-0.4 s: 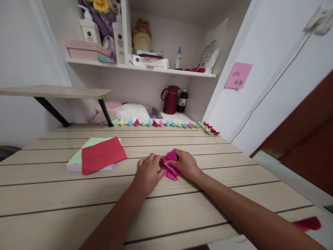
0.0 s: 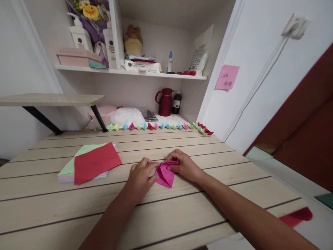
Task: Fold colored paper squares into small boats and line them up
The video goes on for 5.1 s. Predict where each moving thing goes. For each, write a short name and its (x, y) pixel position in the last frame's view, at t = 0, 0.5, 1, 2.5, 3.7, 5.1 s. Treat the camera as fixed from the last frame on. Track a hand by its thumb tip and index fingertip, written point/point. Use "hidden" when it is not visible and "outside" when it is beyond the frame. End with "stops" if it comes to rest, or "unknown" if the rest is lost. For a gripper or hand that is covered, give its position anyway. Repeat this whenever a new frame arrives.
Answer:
magenta origami paper: (166, 174) (165, 175) (166, 170) (168, 171) (176, 143) (166, 170)
left hand: (155, 176)/(160, 167) (149, 173)/(162, 164) (154, 159)/(155, 157) (157, 166)/(160, 154) (156, 160)/(156, 154) (158, 165)/(159, 169)
right hand: (169, 167)/(169, 164) (172, 170)/(166, 169) (169, 161)/(172, 158) (166, 168)/(161, 156) (173, 151)/(174, 151) (169, 166)/(166, 166)

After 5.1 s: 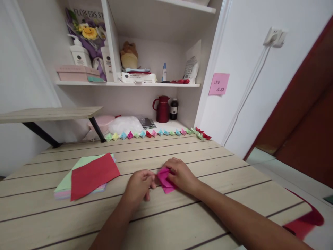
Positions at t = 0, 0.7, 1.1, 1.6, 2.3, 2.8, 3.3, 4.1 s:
magenta origami paper: (165, 180) (170, 179) (171, 180) (171, 182) (170, 187) (179, 152) (169, 166) (148, 157)
left hand: (156, 176)/(158, 179) (157, 180)/(161, 174) (161, 187)/(165, 183) (161, 188)/(164, 182) (157, 188)/(163, 175) (156, 171)/(155, 165) (161, 173)/(160, 172) (146, 163)/(144, 161)
right hand: (168, 176)/(164, 176) (171, 177)/(165, 160) (170, 177)/(170, 172) (170, 179)/(164, 165) (167, 181)/(167, 182) (175, 158)/(175, 159) (167, 165)/(164, 157) (167, 142)/(158, 144)

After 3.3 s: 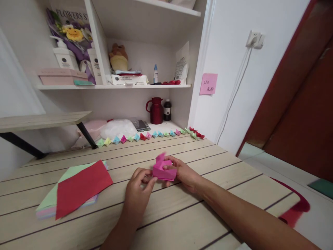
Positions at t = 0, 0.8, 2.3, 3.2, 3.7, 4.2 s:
magenta origami paper: (164, 169) (141, 162) (149, 171) (146, 177) (140, 174) (146, 171)
left hand: (155, 178)/(154, 177) (139, 168)/(137, 167) (146, 170)/(143, 168) (144, 170)/(143, 169) (140, 169)/(138, 170) (144, 169)/(143, 169)
right hand: (162, 169)/(159, 160) (160, 144)/(151, 147) (162, 150)/(160, 144) (149, 173)/(153, 177) (152, 165)/(148, 165) (148, 171)/(152, 169)

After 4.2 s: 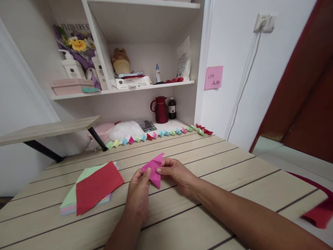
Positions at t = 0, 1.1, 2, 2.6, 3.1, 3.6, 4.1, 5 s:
magenta origami paper: (154, 170) (154, 168) (164, 172) (166, 186) (166, 192) (170, 194) (171, 194) (172, 198)
left hand: (153, 169)/(151, 168) (151, 168)/(150, 169) (156, 170)/(154, 174) (163, 180)/(164, 179) (159, 191)/(152, 177) (161, 198)/(169, 189) (160, 199)/(167, 190) (160, 202)/(167, 197)
right hand: (156, 171)/(160, 168) (165, 160)/(157, 152) (163, 172)/(160, 153) (163, 182)/(163, 175) (166, 184)/(165, 181) (174, 187)/(165, 180) (177, 188)/(171, 189) (179, 198)/(177, 192)

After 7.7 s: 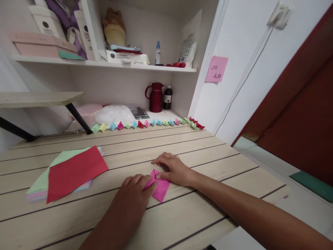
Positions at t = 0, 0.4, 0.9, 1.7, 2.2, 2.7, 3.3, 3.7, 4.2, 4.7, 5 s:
magenta origami paper: (159, 186) (159, 186) (160, 190) (151, 165) (154, 180) (157, 184) (155, 186) (150, 163) (149, 174) (148, 178) (149, 174)
left hand: (147, 194)/(158, 187) (146, 192)/(157, 187) (145, 192)/(159, 189) (138, 171)/(124, 155) (139, 183)/(147, 179) (142, 189)/(148, 191) (146, 184)/(147, 185) (149, 175)/(139, 157) (144, 178)/(146, 181) (147, 176)/(143, 179) (144, 174)/(145, 176)
right hand: (156, 178)/(153, 165) (157, 181)/(159, 173) (157, 182)/(157, 177) (158, 157)/(162, 154) (157, 176)/(153, 166) (159, 181)/(157, 174) (157, 183)/(154, 177) (151, 167)/(157, 163) (152, 171)/(149, 160) (150, 170)/(152, 172) (150, 171)/(152, 172)

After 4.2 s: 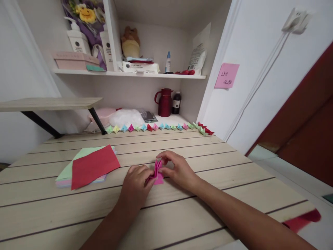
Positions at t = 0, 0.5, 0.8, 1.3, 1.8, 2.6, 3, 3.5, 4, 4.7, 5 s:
magenta origami paper: (158, 173) (156, 176) (157, 173) (159, 177) (157, 174) (158, 174) (157, 176) (157, 176) (152, 174) (150, 164) (166, 146)
left hand: (153, 176)/(154, 179) (155, 174)/(152, 177) (153, 172)/(154, 174) (156, 181)/(157, 184) (152, 176)/(150, 182) (149, 178)/(159, 171) (154, 183)/(159, 173) (151, 174)/(158, 177) (151, 172)/(156, 179) (142, 163)/(149, 160) (142, 155)/(143, 151)
right hand: (160, 171)/(158, 160) (159, 170)/(161, 172) (159, 170)/(160, 171) (165, 177)/(161, 179) (160, 174)/(162, 175) (164, 171)/(161, 172) (166, 181)/(160, 171) (159, 182)/(157, 172) (151, 176)/(156, 174) (155, 165)/(157, 167) (168, 147)/(171, 149)

